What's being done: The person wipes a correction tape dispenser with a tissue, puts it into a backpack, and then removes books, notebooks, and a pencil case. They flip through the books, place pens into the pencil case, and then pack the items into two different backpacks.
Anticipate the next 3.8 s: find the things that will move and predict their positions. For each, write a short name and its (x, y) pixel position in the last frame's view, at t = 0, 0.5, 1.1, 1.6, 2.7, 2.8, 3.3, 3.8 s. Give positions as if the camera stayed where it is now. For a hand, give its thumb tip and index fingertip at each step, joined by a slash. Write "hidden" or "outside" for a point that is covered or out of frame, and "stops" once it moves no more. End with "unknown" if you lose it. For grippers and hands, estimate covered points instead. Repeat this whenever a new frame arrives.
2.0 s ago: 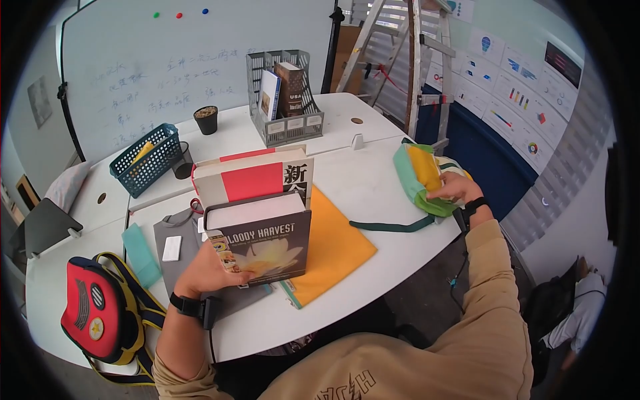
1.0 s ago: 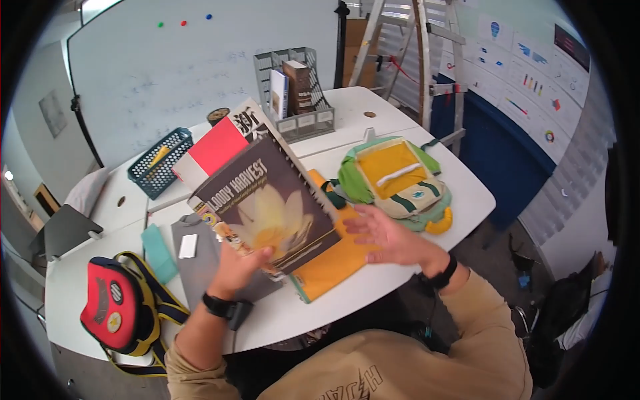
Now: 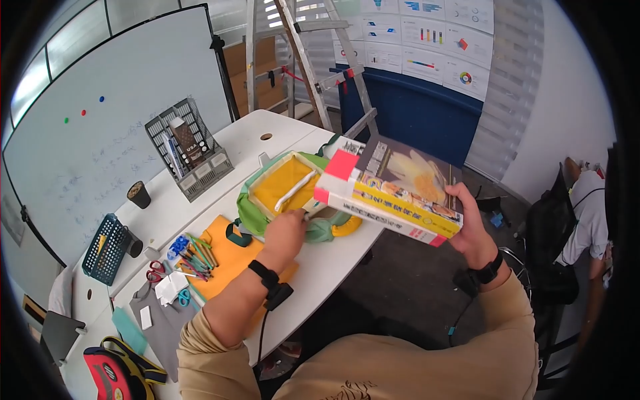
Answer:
stack of two books: (392, 192) (367, 199) (335, 219) (322, 217) (324, 229) (322, 230) (308, 233) (302, 238)
green, cream and yellow backpack: (288, 195) (297, 204) (279, 208) (270, 202) (262, 213) (269, 205) (269, 204) (276, 205)
left hand: (307, 225)/(303, 215) (287, 171)/(285, 166) (283, 163)/(281, 164) (271, 161)/(270, 167) (316, 174)/(302, 179) (331, 183)/(317, 184) (315, 194)/(310, 190) (293, 227)/(291, 210)
right hand: (448, 186)/(426, 187) (417, 179)/(396, 191) (367, 213)/(354, 219) (335, 220)/(329, 223) (334, 214)/(324, 231) (327, 202)/(318, 219) (301, 201)/(303, 211) (330, 247)/(324, 239)

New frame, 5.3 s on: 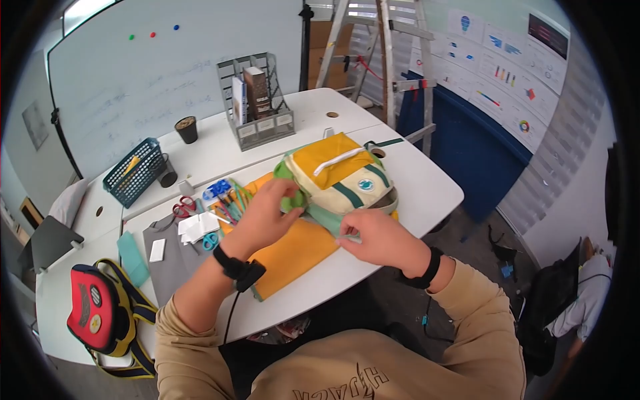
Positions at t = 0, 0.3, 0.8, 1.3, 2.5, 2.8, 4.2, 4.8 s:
yellow document bag: (285, 245) (285, 245) (285, 245) (272, 236) (278, 200) (283, 195) (271, 208) (269, 205)
gray document bag: (182, 258) (182, 258) (182, 258) (189, 262) (143, 226) (139, 219) (212, 249) (206, 242)
dark pink pencil: hidden hidden (232, 219) (232, 219) (198, 236) (197, 237) hidden hidden
teal pencil: hidden hidden (241, 205) (241, 205) (211, 223) (209, 217) hidden hidden
small blue scissors: (210, 240) (210, 240) (210, 240) (210, 240) (175, 221) hidden (173, 226) (173, 226)
small white pad: (157, 250) (157, 250) (157, 250) (157, 250) (168, 245) (182, 248) hidden hidden
left hand: (299, 211)/(295, 189) (239, 255)/(231, 241) (212, 256)/(203, 243) (185, 266)/(150, 256) (123, 232)/(117, 218) (114, 223)/(108, 212) (192, 219)/(193, 207) (190, 219)/(190, 207)
right hand: (342, 246)/(345, 230) (307, 255)/(324, 237) (289, 225)/(312, 209) (292, 220)/(305, 193) (297, 156)/(291, 131) (304, 151)/(298, 127) (302, 161)/(282, 143) (286, 156)/(277, 150)

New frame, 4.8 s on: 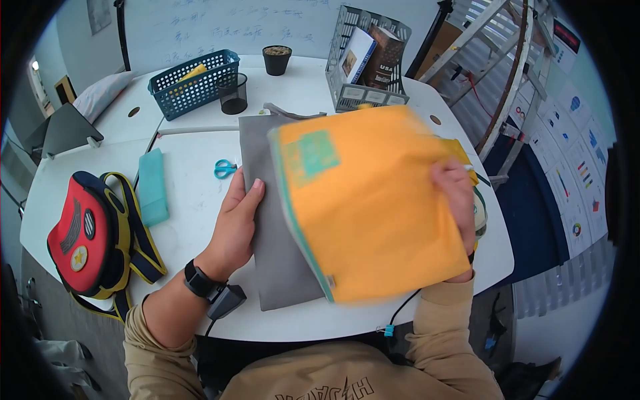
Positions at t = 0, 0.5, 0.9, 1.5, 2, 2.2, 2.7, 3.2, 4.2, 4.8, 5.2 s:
yellow document bag: (370, 205) (346, 148) (334, 168) (311, 120) (417, 113) (434, 130) (450, 154) (328, 209) (337, 216) (427, 116) (475, 40)
gray document bag: (272, 220) (327, 257) (334, 257) (281, 232) (290, 184) (298, 188) (297, 197) (229, 116) (346, 125) (500, 54) (535, 43)
left hand: (262, 181)/(264, 161) (268, 205)/(270, 167) (289, 233)/(280, 175) (234, 171)/(243, 150) (265, 196)/(264, 158) (266, 191)/(264, 156) (258, 183)/(261, 152) (247, 190)/(260, 158) (274, 222)/(270, 190) (299, 232)/(293, 194) (285, 219)/(279, 188)
right hand: (434, 166)/(420, 149) (375, 194)/(389, 157) (357, 204)/(364, 180) (434, 163)/(412, 144) (500, 169)/(496, 153) (520, 167)/(516, 146) (510, 111)/(491, 98) (397, 92)/(390, 87) (395, 210)/(398, 174) (487, 132)/(475, 121) (499, 47)/(498, 57)

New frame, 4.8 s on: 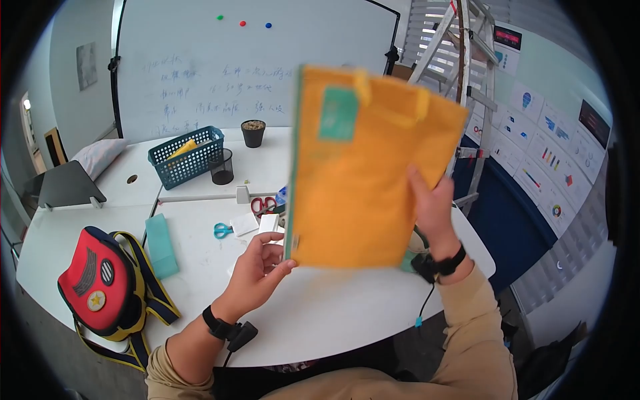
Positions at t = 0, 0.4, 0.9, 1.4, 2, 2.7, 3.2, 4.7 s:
yellow document bag: (365, 168) (408, 92) (364, 98) (369, 94) (360, 111) (372, 124) stops
gray document bag: (416, 104) (456, 75) (384, 72) hidden hidden hidden hidden hidden
translucent teal pencil case: (161, 246) (161, 246) (161, 246) (161, 246) (161, 246) (161, 246) (161, 246) (260, 233)
left hand: (290, 265)/(282, 239) (279, 257)/(272, 235) (273, 252)/(268, 234) (269, 251)/(264, 235) (271, 251)/(265, 235) (269, 249)/(264, 235) (233, 232)/(230, 222) (249, 222)/(265, 224)
right hand: (411, 167)/(404, 161) (426, 91)/(429, 98) (373, 89)/(376, 97) (367, 109)/(369, 111) (360, 127)/(362, 131) (369, 140)/(372, 143) (353, 161)/(365, 149) (297, 226)/(295, 220)

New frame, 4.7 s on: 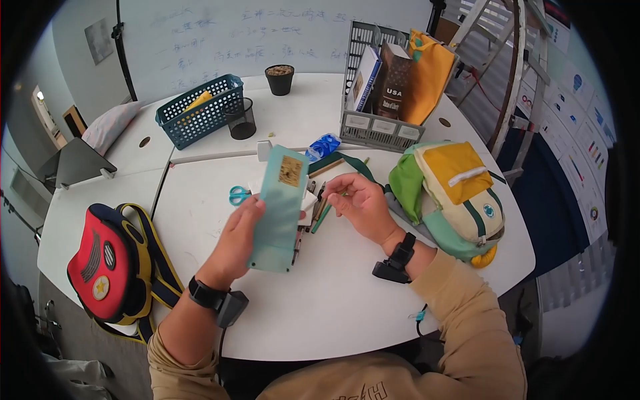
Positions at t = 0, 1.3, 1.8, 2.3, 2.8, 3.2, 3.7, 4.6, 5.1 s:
translucent teal pencil case: (279, 210) (309, 224) (305, 241) (286, 211) (246, 196) (234, 193) (234, 194) (233, 204) (265, 223)
dark pink pencil: (296, 235) (296, 235) (296, 235) (296, 235) (296, 235) (296, 235) (296, 235) (297, 259) (323, 220)
left hand: (264, 197)/(288, 196) (307, 237)/(303, 199) (302, 238)/(299, 214) (244, 207)/(257, 195) (208, 194)/(223, 181) (198, 194)/(212, 185) (199, 194)/(211, 185) (206, 193)/(218, 193) (245, 203)/(261, 205)
right hand: (331, 198)/(328, 189) (315, 220)/(309, 201) (308, 236)/(304, 223) (333, 205)/(323, 191) (314, 233)/(306, 217) (311, 243)/(298, 229) (316, 236)/(300, 216) (306, 252)/(297, 250) (319, 229)/(325, 223)

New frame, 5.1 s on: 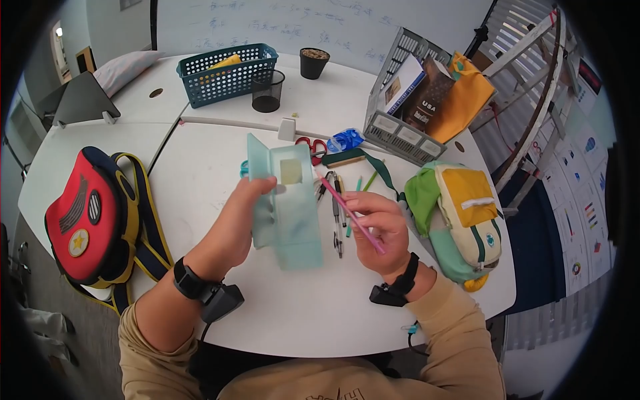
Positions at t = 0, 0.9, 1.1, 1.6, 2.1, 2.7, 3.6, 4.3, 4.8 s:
translucent teal pencil case: (288, 205) (287, 194) (284, 189) (286, 193) (301, 210) (317, 229) (285, 193) (302, 211) (304, 215)
dark pink pencil: (350, 214) (285, 193) (280, 188) (284, 192) (293, 206) (309, 225) (280, 195) (291, 213) (296, 214)
teal pencil: (357, 190) (357, 190) (361, 207) (359, 217) (364, 202) (323, 229) (285, 193) (293, 212) (299, 211)
lime green pencil: (371, 180) (371, 180) (371, 180) (371, 180) (371, 180) (371, 180) (365, 178) (316, 210) (312, 213)
left hand: (269, 179)/(280, 185) (253, 169)/(277, 173) (243, 167)/(267, 166) (254, 172)/(275, 173) (277, 186)/(289, 183) (296, 200)/(307, 200) (247, 178)/(271, 175) (279, 192)/(287, 188) (281, 194)/(292, 192)
right hand: (346, 224)/(358, 218) (368, 188)/(369, 180) (359, 190)/(370, 186) (353, 210)/(365, 214) (360, 192)/(364, 198) (348, 194)/(355, 202) (368, 200)/(378, 192) (332, 233)/(342, 227) (335, 226)/(344, 224)

